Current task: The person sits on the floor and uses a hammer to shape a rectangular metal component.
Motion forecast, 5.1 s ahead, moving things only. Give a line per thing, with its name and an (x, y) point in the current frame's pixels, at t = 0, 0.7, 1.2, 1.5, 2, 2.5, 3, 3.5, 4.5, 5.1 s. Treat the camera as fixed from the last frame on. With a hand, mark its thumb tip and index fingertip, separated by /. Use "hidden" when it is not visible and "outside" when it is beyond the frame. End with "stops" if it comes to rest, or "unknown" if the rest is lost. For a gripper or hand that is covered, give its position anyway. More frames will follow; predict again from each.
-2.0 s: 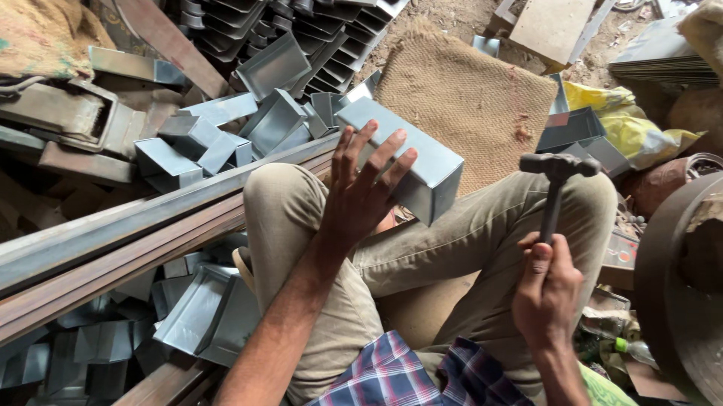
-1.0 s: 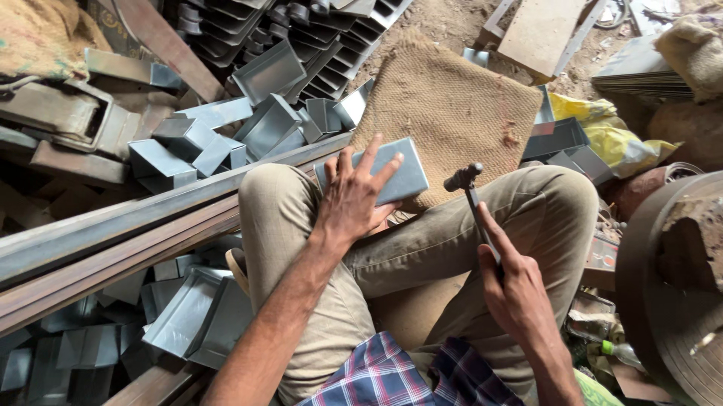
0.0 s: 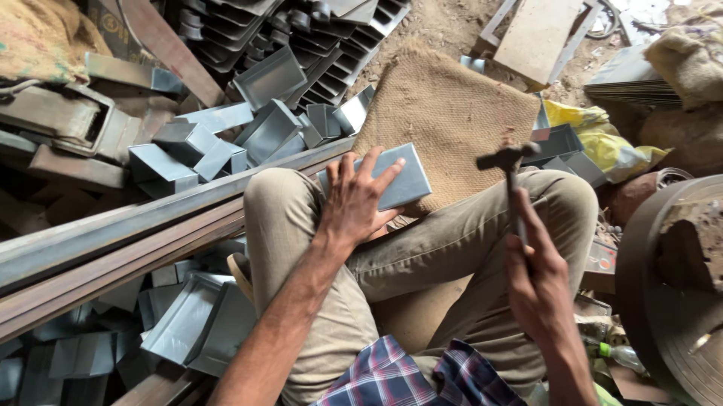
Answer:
rectangular sheet metal box: (382, 180) (398, 167) (400, 162) (390, 160) (401, 173) (400, 167) (399, 170) (381, 159) (378, 180) (379, 178)
ball-peen hammer: (515, 201) (530, 218) (529, 217) (530, 217) (528, 212) (553, 156) (528, 167) (517, 203) (507, 209) (473, 174)
left hand: (397, 220)/(402, 163) (412, 203)/(406, 155) (411, 202)/(418, 161) (411, 192)/(421, 161) (425, 187)/(434, 130) (420, 190)/(402, 152) (423, 192)/(404, 154) (395, 181)/(400, 181) (391, 201)/(399, 166) (389, 201)/(391, 171)
right hand: (511, 241)/(525, 191) (517, 254)/(541, 210) (515, 251)/(538, 209) (517, 251)/(541, 209) (523, 247)/(540, 200) (521, 218)/(560, 172) (511, 217)/(538, 169) (509, 247)/(532, 196) (499, 256)/(522, 207) (467, 226)/(480, 173)

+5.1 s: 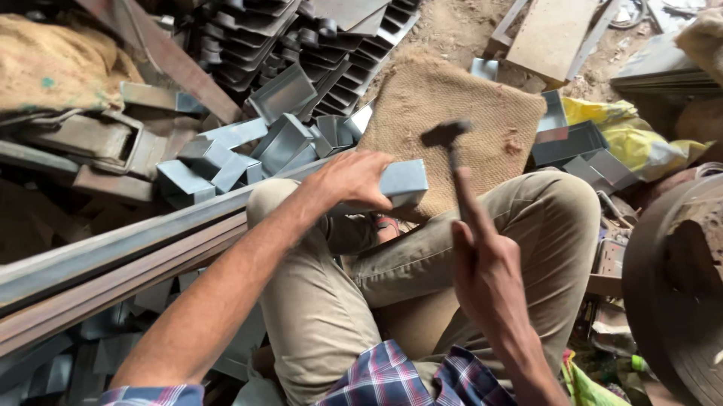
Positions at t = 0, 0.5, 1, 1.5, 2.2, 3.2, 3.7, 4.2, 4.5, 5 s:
rectangular sheet metal box: (376, 184) (375, 187) (381, 184) (390, 213) (388, 154) (382, 154) (380, 189) (380, 205) stops
ball-peen hammer: (458, 177) (473, 176) (480, 213) (526, 255) (489, 233) (452, 200) (484, 236) (465, 166) (394, 166) (411, 158)
left hand: (386, 206)/(389, 176) (387, 207)/(382, 178) (389, 204)/(383, 173) (408, 216)/(384, 186) (412, 191)/(362, 133) (406, 193)/(361, 139) (377, 185)/(367, 154) (371, 190)/(343, 192) (376, 190)/(350, 193) (373, 187)/(349, 196)
right hand: (454, 230)/(464, 176) (464, 229)/(479, 178) (476, 255)/(486, 201) (513, 300)/(536, 251) (493, 284)/(503, 228) (455, 248)/(461, 197) (479, 280)/(502, 230) (463, 218)/(474, 163) (407, 204)/(394, 152) (422, 209)/(412, 158)

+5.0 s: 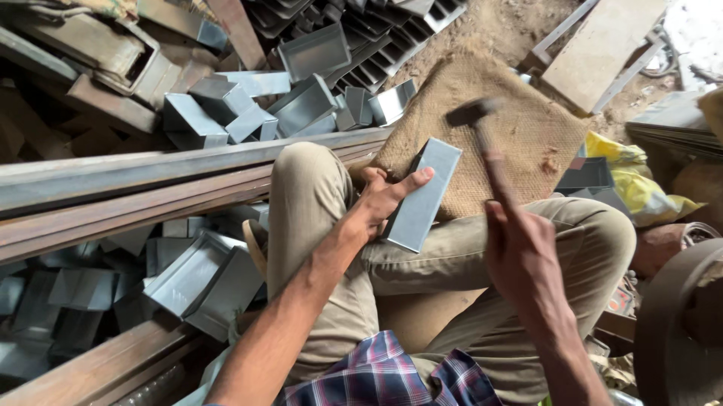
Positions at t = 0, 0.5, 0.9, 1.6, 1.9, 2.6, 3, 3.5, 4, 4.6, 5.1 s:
rectangular sheet metal box: (421, 195) (422, 196) (419, 198) (415, 147) (426, 142) (418, 131) (434, 143) (434, 147) (448, 142) stops
ball-peen hammer: (487, 156) (506, 148) (504, 164) (534, 244) (525, 244) (530, 244) (517, 240) (502, 244) (569, 274) (493, 224) (519, 216)
left hand: (425, 176)/(379, 179) (424, 181)/(364, 179) (425, 181)/(371, 177) (401, 140)/(370, 111) (396, 132)/(365, 131) (397, 160)/(410, 164) (415, 166)/(405, 168) (461, 144)/(425, 81) (461, 121)/(423, 71) (459, 119)/(422, 77) (455, 120)/(417, 84)
right hand: (482, 210)/(491, 157) (500, 203)/(513, 148) (502, 214)/(518, 163) (518, 280)/(504, 279) (514, 279)/(497, 278) (520, 280)/(499, 279) (511, 276)/(489, 273) (492, 278)/(480, 274) (531, 298)/(537, 286) (480, 251)/(482, 255) (486, 248)/(491, 254)

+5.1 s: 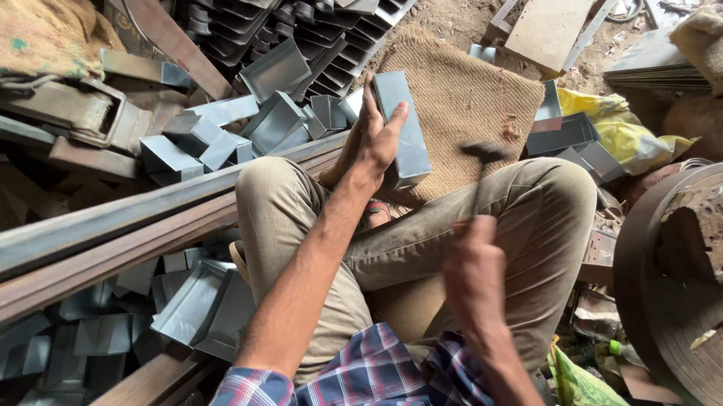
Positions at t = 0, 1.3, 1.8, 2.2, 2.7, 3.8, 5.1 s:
rectangular sheet metal box: (401, 130) (403, 131) (405, 128) (397, 133) (399, 154) (393, 163) (409, 124)
ball-peen hammer: (477, 189) (532, 207) (529, 188) (507, 187) (511, 192) (496, 197) (436, 177)
left hand: (403, 110)/(363, 83) (404, 108)/(368, 77) (405, 109)/(366, 85) (349, 153)/(418, 113) (395, 176)/(382, 143) (401, 186)/(392, 153) (417, 169)/(401, 144)
right hand: (450, 227)/(459, 231) (498, 240)/(494, 238) (510, 219)/(502, 223) (496, 220)/(488, 224) (503, 225)/(496, 228) (493, 233)/(487, 221) (442, 231)/(435, 175)

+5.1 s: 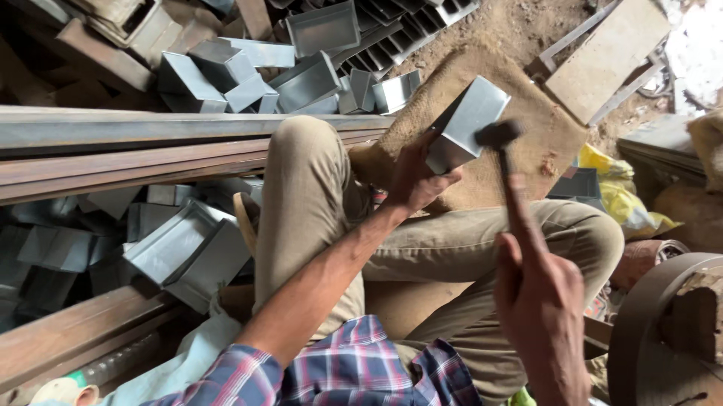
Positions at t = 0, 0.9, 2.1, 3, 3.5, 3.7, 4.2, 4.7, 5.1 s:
rectangular sheet metal box: (467, 124) (467, 123) (435, 173) (426, 180) (449, 185) (441, 187) (411, 169) (419, 160) (414, 158)
ball-peen hammer: (508, 186) (478, 172) (526, 235) (537, 184) (521, 190) (520, 197) (495, 198) (491, 173) (471, 165)
left hand: (460, 171)/(449, 141) (462, 173)/(454, 141) (454, 185)/(455, 118) (451, 166)/(440, 154) (445, 169)/(468, 173) (373, 107)/(378, 98) (405, 135)/(422, 162) (435, 145)/(424, 128) (430, 138)/(423, 157)
right hand: (493, 242)/(509, 184) (473, 228)/(487, 168) (521, 272)/(542, 231) (518, 229)/(556, 188) (461, 218)/(501, 205) (478, 214)/(501, 208) (487, 222)/(480, 228) (463, 205)/(507, 171) (446, 202)/(478, 164)

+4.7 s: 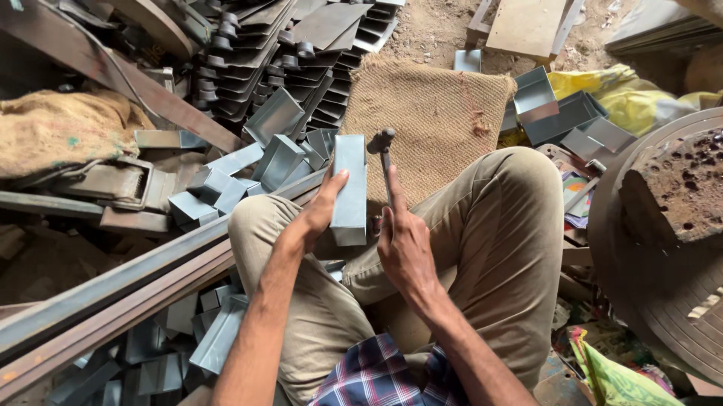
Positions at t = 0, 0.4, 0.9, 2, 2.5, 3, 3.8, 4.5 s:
rectangular sheet metal box: (349, 188) (347, 188) (352, 187) (342, 162) (348, 160) (345, 165) (372, 170) (373, 172)
ball-peen hammer: (387, 173) (378, 173) (399, 183) (443, 205) (422, 218) (426, 216) (438, 187) (380, 121)
left hand: (345, 173)/(346, 160) (341, 169)/(362, 181) (340, 180)/(345, 171) (380, 189)/(322, 150) (382, 186)/(326, 143) (379, 187)/(325, 151) (389, 210)/(346, 153) (392, 214)/(350, 149)
right hand: (384, 209)/(397, 165) (376, 213)/(383, 169) (393, 211)/(400, 166) (440, 240)/(457, 234) (424, 249)/(452, 261) (422, 246)/(445, 261) (440, 224)/(449, 177) (405, 163)/(381, 107)

